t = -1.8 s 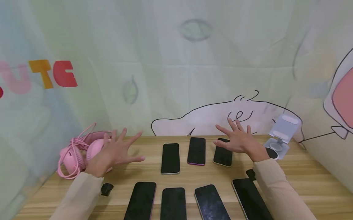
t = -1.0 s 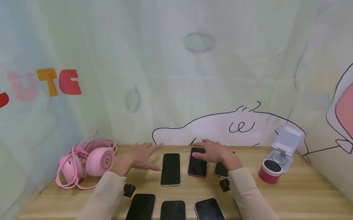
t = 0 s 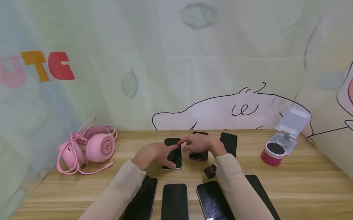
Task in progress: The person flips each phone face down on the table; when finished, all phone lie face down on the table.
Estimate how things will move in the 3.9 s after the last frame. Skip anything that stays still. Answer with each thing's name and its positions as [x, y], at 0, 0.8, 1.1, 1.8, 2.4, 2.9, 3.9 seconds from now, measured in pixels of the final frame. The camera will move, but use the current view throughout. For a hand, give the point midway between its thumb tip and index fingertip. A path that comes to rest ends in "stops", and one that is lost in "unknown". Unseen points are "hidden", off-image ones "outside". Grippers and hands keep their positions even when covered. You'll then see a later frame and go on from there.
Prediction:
light blue phone: [173, 153] [173, 153] [173, 153] [171, 151] [168, 151] [165, 152] [159, 153]
left hand: [170, 156] [172, 157] [171, 157] [170, 151] [168, 148] [166, 143] [157, 147]
right hand: [174, 147] [170, 137] [173, 138] [171, 144] [168, 144] [164, 144] [162, 145]

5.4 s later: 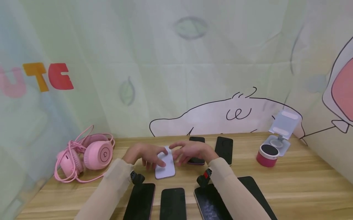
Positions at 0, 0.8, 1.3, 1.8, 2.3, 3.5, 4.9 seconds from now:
left hand: [161, 159] [167, 163] [171, 164] [180, 158] [181, 158] [186, 160] [191, 149]
right hand: [166, 151] [178, 146] [180, 146] [188, 148] [189, 150] [196, 148] [192, 137]

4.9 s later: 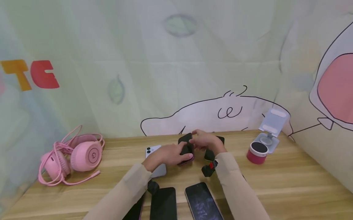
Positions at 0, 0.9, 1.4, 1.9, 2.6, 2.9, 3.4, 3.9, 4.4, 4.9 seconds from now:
purple phone: [186, 149] [183, 149] [182, 149] [180, 149] [179, 149] [178, 149] [177, 150] [177, 150] [179, 153] [191, 158]
left hand: [183, 148] [182, 146] [179, 144] [178, 141] [176, 142] [176, 144] [174, 143] [173, 143] [172, 151] [178, 156]
right hand: [184, 136] [181, 133] [179, 134] [177, 136] [175, 138] [175, 139] [174, 139] [174, 139] [174, 141] [174, 148]

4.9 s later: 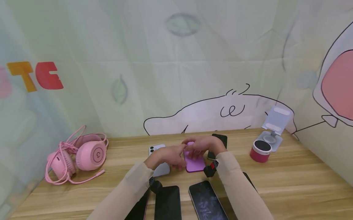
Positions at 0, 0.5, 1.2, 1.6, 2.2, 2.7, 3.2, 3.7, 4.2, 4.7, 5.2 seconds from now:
left hand: [181, 154] [181, 158] [188, 162] [193, 160] [207, 155] [208, 153] [207, 158] [206, 162] [207, 159] [209, 154] [208, 154]
right hand: [177, 147] [180, 146] [186, 145] [192, 144] [202, 144] [204, 142] [201, 142] [199, 141] [199, 140] stops

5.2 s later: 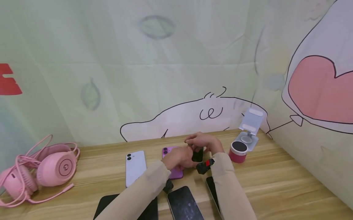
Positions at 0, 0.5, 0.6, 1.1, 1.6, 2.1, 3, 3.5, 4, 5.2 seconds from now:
cream white phone: [197, 152] [193, 149] [192, 147] [189, 141] [189, 139] [186, 138] [185, 144] [191, 148] [194, 150] [199, 159]
left hand: [188, 157] [186, 162] [185, 162] [182, 158] [180, 155] [179, 150] [177, 149] [180, 155] [182, 156] [187, 159]
right hand: [180, 141] [180, 138] [180, 135] [190, 128] [184, 133] [181, 133] [178, 140] [182, 144] stops

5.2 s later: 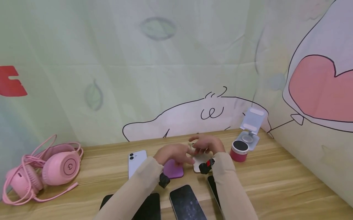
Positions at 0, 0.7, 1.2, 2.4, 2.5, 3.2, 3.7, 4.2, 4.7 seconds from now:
purple phone: [106, 202] [106, 202] [106, 202] [106, 202] [106, 202] [106, 202] outside stops
left hand: [188, 158] [158, 163] [137, 181] [110, 198] [110, 198] [110, 199] [109, 193] stops
right hand: [184, 143] [168, 146] [152, 160] [110, 210] [108, 213] outside [111, 218] stops

